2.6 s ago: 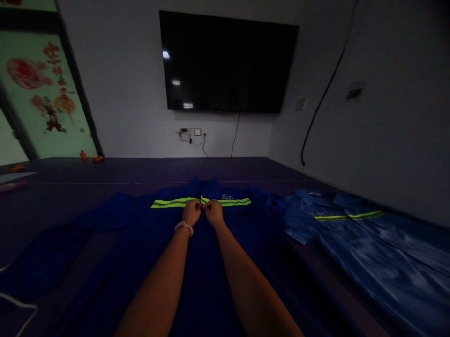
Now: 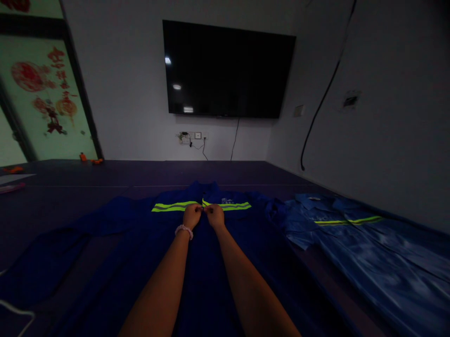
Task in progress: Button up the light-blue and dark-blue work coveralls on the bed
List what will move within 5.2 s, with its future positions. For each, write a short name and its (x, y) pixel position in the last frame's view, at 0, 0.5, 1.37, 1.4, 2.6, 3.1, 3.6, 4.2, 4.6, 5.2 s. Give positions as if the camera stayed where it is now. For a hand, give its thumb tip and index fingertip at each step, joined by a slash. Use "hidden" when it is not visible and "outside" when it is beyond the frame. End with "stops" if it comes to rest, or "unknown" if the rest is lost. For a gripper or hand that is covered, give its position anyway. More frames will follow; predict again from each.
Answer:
dark-blue work coverall: (203, 257) (204, 257) (201, 267) (201, 268) (203, 272) stops
left hand: (201, 209)/(204, 209) (203, 208)/(206, 207) (198, 220)/(201, 220) (198, 223)/(201, 223) (203, 234)/(201, 243) (206, 236)/(203, 241) (201, 237)/(204, 239) (199, 228)/(204, 241) (202, 233)/(204, 246) (202, 238)/(205, 240)
right hand: (206, 211)/(203, 211) (207, 210)/(206, 210) (209, 223)/(204, 225) (210, 226)/(204, 228) (210, 237)/(205, 236) (209, 236)/(206, 236) (209, 236)/(205, 236) (205, 233)/(205, 237) (210, 236)/(206, 237) (206, 235)/(205, 235)

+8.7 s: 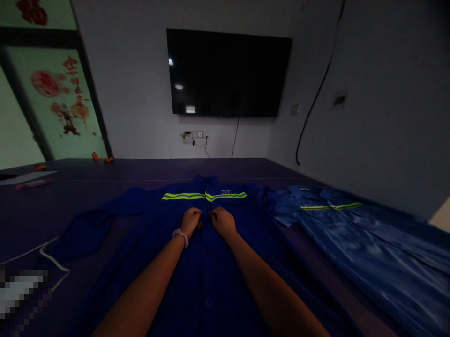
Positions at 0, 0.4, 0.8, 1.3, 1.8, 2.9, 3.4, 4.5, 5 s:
left hand: (200, 213)/(203, 215) (205, 210)/(203, 216) (209, 241)/(203, 246) (203, 247)/(203, 253) (205, 247)/(203, 253) (209, 249)/(205, 250) (207, 246)/(204, 251) (208, 240)/(201, 250) (208, 242)/(203, 252)
right hand: (213, 215)/(211, 216) (216, 217)/(214, 210) (214, 243)/(209, 243) (209, 251)/(205, 248) (210, 247)/(209, 248) (213, 249)/(210, 249) (211, 253)/(206, 247) (212, 251)/(212, 254) (215, 251)/(210, 251)

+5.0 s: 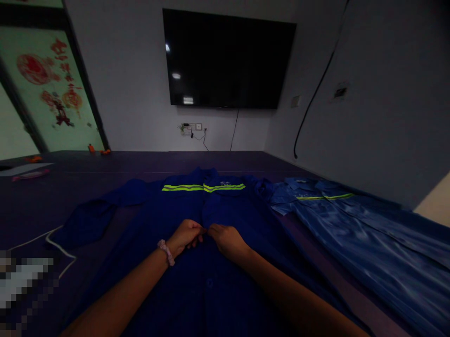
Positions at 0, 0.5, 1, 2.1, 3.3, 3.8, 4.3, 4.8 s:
left hand: (208, 229)/(203, 238) (206, 234)/(205, 240) (208, 238)/(203, 241) (203, 235)/(205, 237) stops

